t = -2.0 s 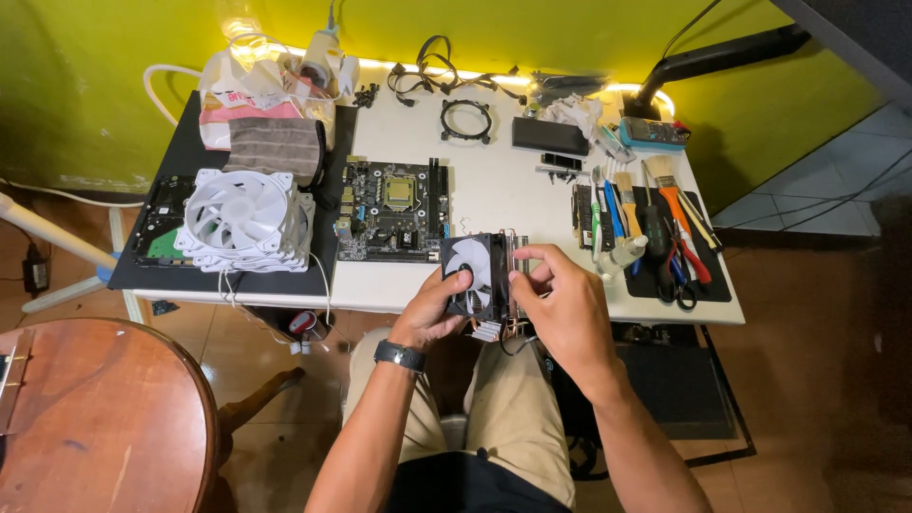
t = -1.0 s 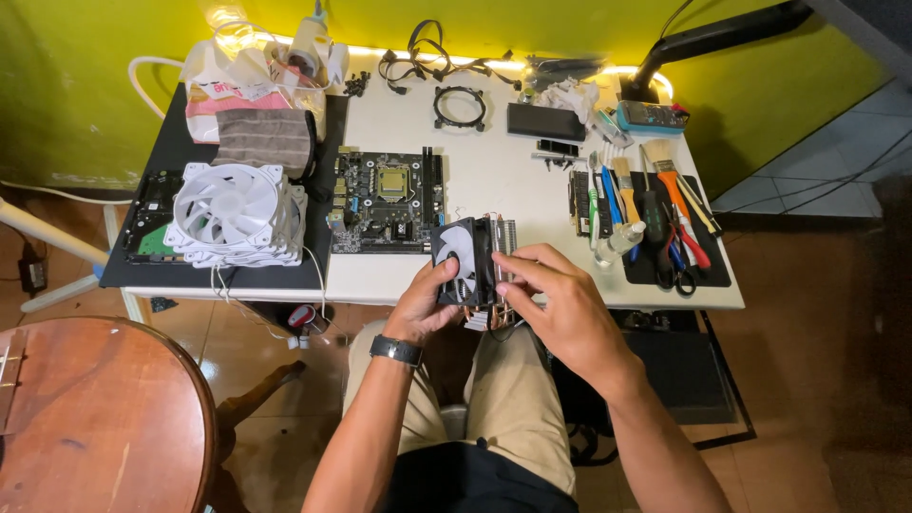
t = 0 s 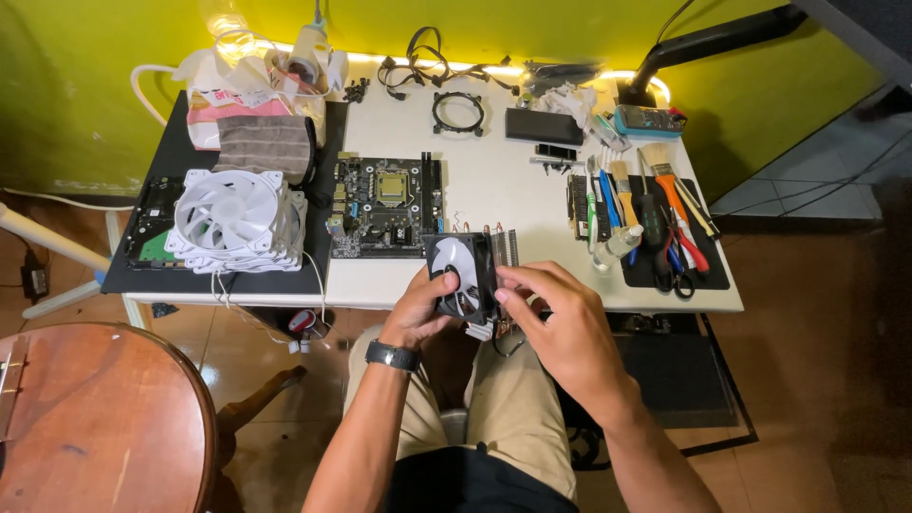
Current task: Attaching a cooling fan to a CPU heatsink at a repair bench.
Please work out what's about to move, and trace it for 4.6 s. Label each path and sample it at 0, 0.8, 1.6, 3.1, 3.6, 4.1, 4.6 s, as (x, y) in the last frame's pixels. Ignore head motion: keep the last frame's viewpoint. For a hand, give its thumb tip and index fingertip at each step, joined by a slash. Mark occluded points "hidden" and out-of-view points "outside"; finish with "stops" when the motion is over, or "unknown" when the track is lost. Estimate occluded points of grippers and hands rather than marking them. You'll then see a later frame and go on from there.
CPU heatsink with black-framed fan: (472, 276) (478, 292) (481, 296) (482, 285) stops
thin wire fan clip: (499, 278) (508, 288) (522, 288) (563, 311) (541, 289) (529, 285) (528, 282)
left hand: (462, 273)/(467, 261) (470, 291)/(475, 268) (475, 301)/(478, 279) (473, 276)/(472, 275) (468, 279)/(468, 273) (470, 276)/(471, 269) (463, 279)/(469, 270)
right hand: (504, 294)/(495, 270) (513, 286)/(520, 282) (524, 289)/(541, 271) (549, 311)/(543, 304) (555, 290)/(541, 278) (536, 290)/(546, 267) (531, 286)/(531, 265)

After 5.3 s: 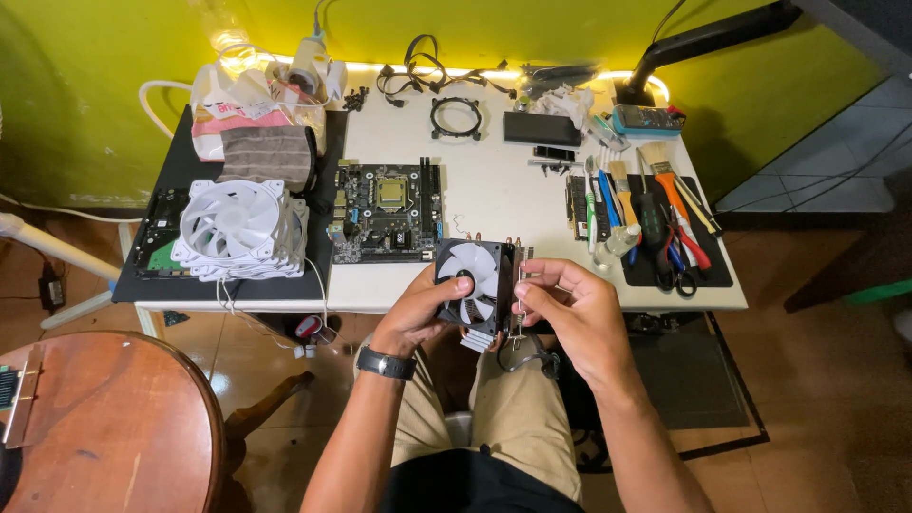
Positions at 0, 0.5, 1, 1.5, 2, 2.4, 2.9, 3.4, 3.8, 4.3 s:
CPU heatsink with black-framed fan: (480, 286) (481, 287) (481, 287) (480, 286) (481, 283) (481, 283) (476, 282) (475, 290) (481, 296) (488, 305)
left hand: (473, 274)/(477, 266) (471, 278)/(479, 272) (462, 286)/(465, 284) (465, 280)/(468, 276) (474, 272)/(476, 270) (471, 273)/(472, 270) (464, 271)/(467, 266) (464, 284)/(466, 272) (468, 292)/(473, 275) (481, 305)/(485, 280)
right hand: (518, 288)/(524, 267) (521, 290)/(524, 270) (521, 288)/(524, 265) (521, 288)/(524, 266) (531, 278)/(536, 258) (524, 280)/(527, 264) (514, 297)/(507, 277) (513, 313)/(526, 264) (514, 301)/(515, 275) (529, 280)/(530, 294)

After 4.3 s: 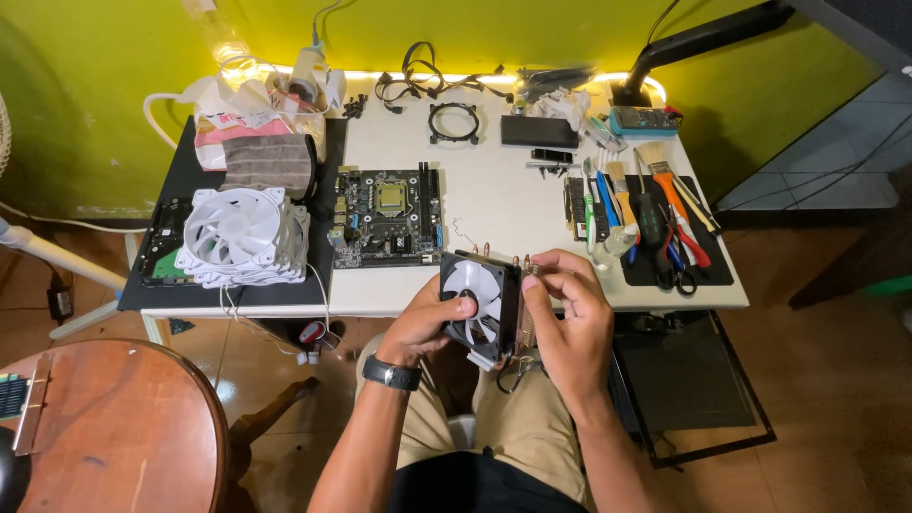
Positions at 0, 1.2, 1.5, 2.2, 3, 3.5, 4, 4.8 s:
CPU heatsink with black-framed fan: (487, 305) (492, 308) (495, 313) (490, 298) (488, 278) (481, 275) (477, 257) (470, 249)
thin wire fan clip: (526, 292) (542, 304) (554, 324) hidden hidden hidden (529, 248) (503, 252)
left hand: (480, 305)/(484, 280) (481, 326)/(500, 277) (481, 348)/(488, 254) (481, 339)/(473, 244) (484, 326)/(472, 238) (478, 319)/(468, 234) (472, 293)/(459, 214) (452, 240)/(465, 232)
right hand: (527, 279)/(528, 293) (548, 303)/(547, 290) (562, 324)/(561, 320) (563, 308)/(567, 292) (553, 278)/(550, 272) (551, 274)/(547, 268) (540, 249)/(539, 241) (506, 274)/(511, 276)

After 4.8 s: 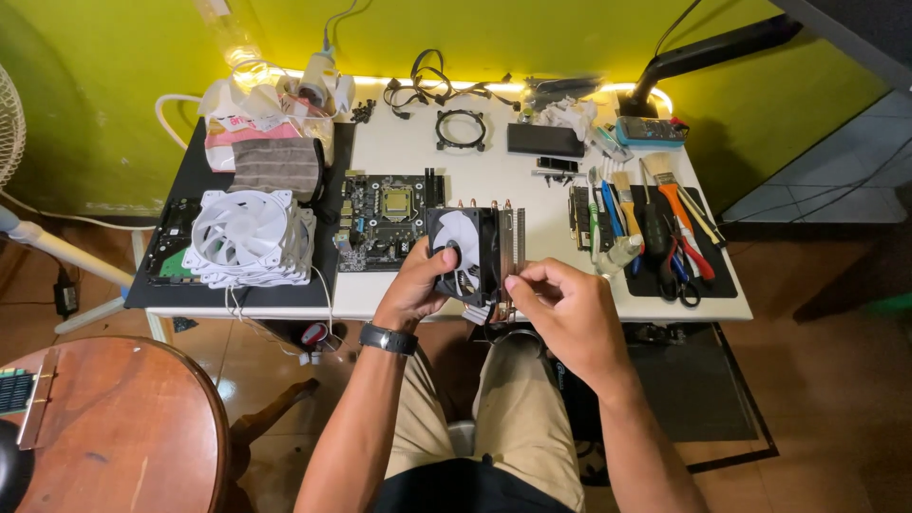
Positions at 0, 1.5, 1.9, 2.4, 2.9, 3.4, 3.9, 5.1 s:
CPU heatsink with black-framed fan: (475, 258) (492, 247) (492, 245) (501, 241) (531, 260) (445, 234) (443, 235) (487, 249)
thin wire fan clip: hidden hidden hidden hidden hidden hidden (495, 243) (547, 232)
left hand: (457, 249)/(470, 241) (480, 210)/(485, 239) (467, 206)/(475, 248) (476, 229)/(453, 191) (435, 226)/(469, 231) (413, 235)/(410, 216) (402, 246)/(397, 233) (447, 276)/(441, 239)
right hand: (510, 285)/(515, 287) (547, 253)/(545, 240) (562, 238)/(538, 231) (534, 261)/(542, 222) (562, 220)/(546, 232) (562, 188)/(547, 187) (483, 257)/(491, 249) (543, 252)/(519, 234)

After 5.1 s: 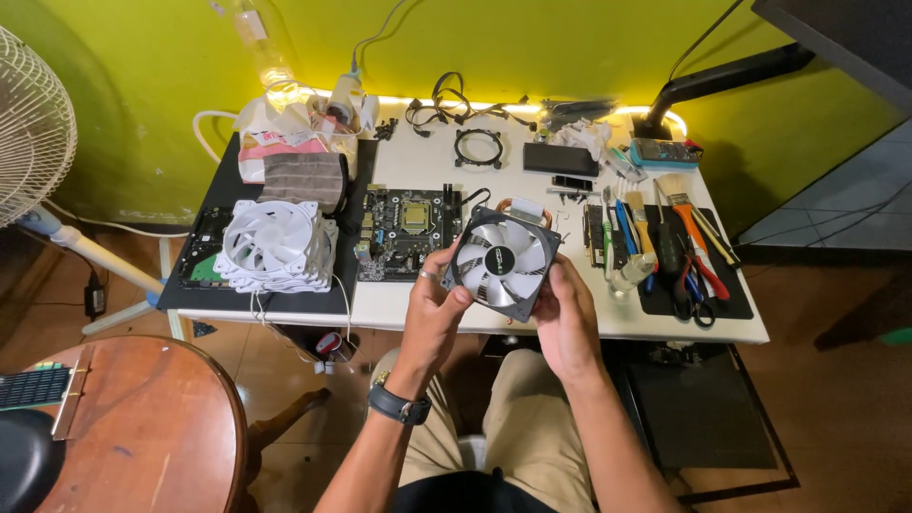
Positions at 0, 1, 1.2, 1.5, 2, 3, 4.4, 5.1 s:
CPU heatsink with black-framed fan: (503, 261) (515, 269) (500, 287) (485, 279) (474, 276) (498, 270) (496, 280) (495, 281)
thin wire fan clip: (561, 245) (565, 246) (554, 245) (568, 263) (551, 269) (562, 236) (528, 270) (521, 277)
left hand: (464, 285)/(458, 250) (480, 274)/(472, 253) (486, 262)/(469, 260) (461, 252)/(461, 254) (443, 255)/(451, 255) (475, 248)/(483, 265) (477, 261)/(479, 264) (476, 263)/(476, 263)
right hand: (557, 264)/(534, 247) (562, 276)/(542, 254) (538, 293)/(531, 262) (570, 274)/(566, 259) (554, 285)/(551, 278) (569, 245)/(557, 241) (534, 279)/(528, 266) (518, 278)/(522, 267)

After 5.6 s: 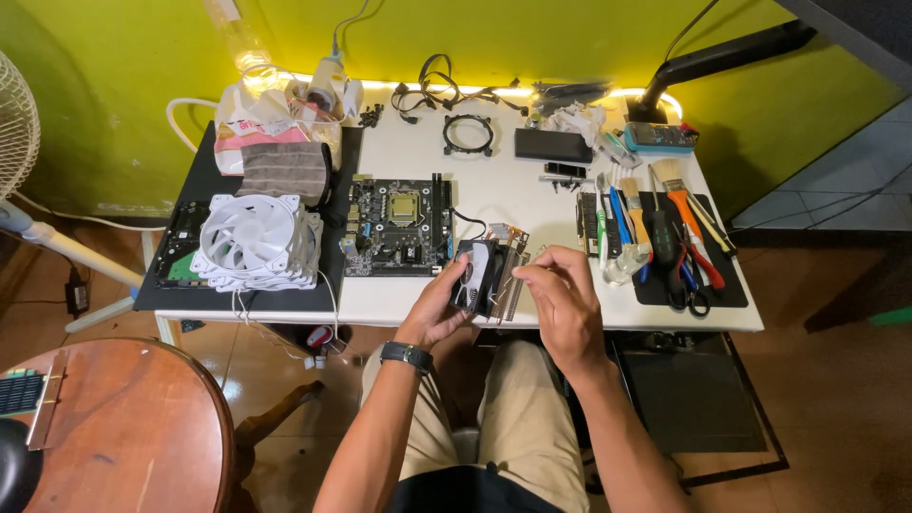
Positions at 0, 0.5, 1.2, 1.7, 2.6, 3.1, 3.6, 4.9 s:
thin wire fan clip: (509, 278) (508, 275) (509, 290) (510, 292) (514, 288) (513, 283) (505, 281) (523, 304)
right hand: (530, 273)/(516, 270) (520, 273)/(508, 268) (513, 290)/(509, 280) (513, 291)/(509, 283) (516, 288)/(517, 281) (518, 288)/(515, 277) (512, 302)/(507, 271) (525, 301)/(538, 294)

